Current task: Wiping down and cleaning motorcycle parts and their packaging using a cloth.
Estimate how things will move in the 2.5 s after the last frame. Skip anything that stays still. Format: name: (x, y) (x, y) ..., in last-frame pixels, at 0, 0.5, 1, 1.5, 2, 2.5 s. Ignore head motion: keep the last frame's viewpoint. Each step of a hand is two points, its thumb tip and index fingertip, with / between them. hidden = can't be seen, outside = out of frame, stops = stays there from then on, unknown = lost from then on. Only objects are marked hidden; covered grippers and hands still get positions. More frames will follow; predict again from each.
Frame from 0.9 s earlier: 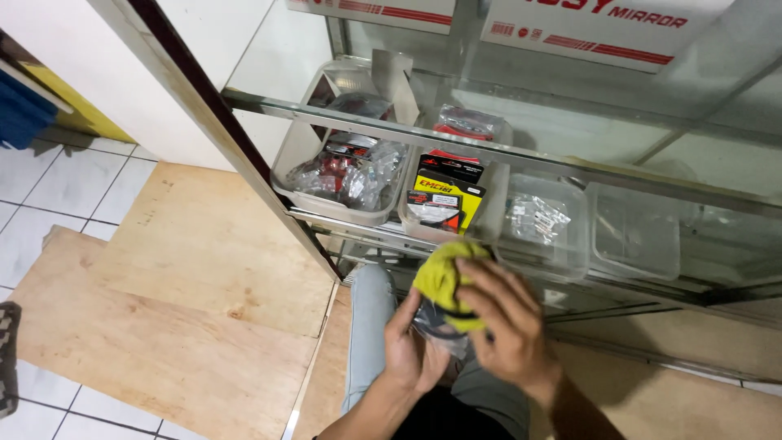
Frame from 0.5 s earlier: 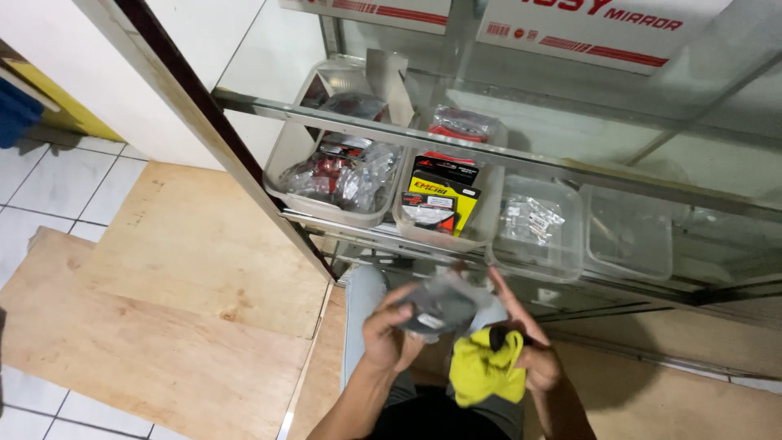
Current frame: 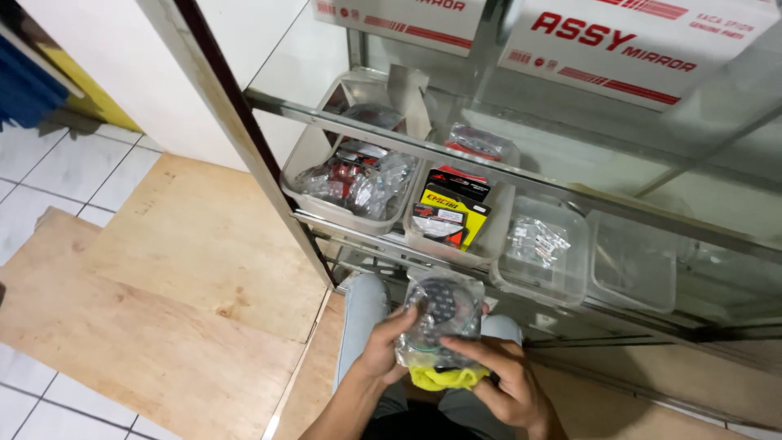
yellow cloth with black trim: (447, 375) (468, 292) (484, 352) (436, 366) (460, 313) (507, 304)
black motorcycle part in clear plastic bag: (441, 318) (436, 307) (424, 286) (434, 286) (454, 278) (463, 304)
left hand: (417, 310)/(447, 298) (421, 284)/(458, 270) (386, 267)/(435, 243) (399, 266)/(448, 254) (424, 274)/(472, 271) (437, 279)/(480, 273)
right hand: (471, 384)/(442, 344) (467, 322)/(485, 279) (494, 381)/(491, 350) (461, 401)/(445, 371) (464, 340)/(466, 326) (516, 328)/(528, 309)

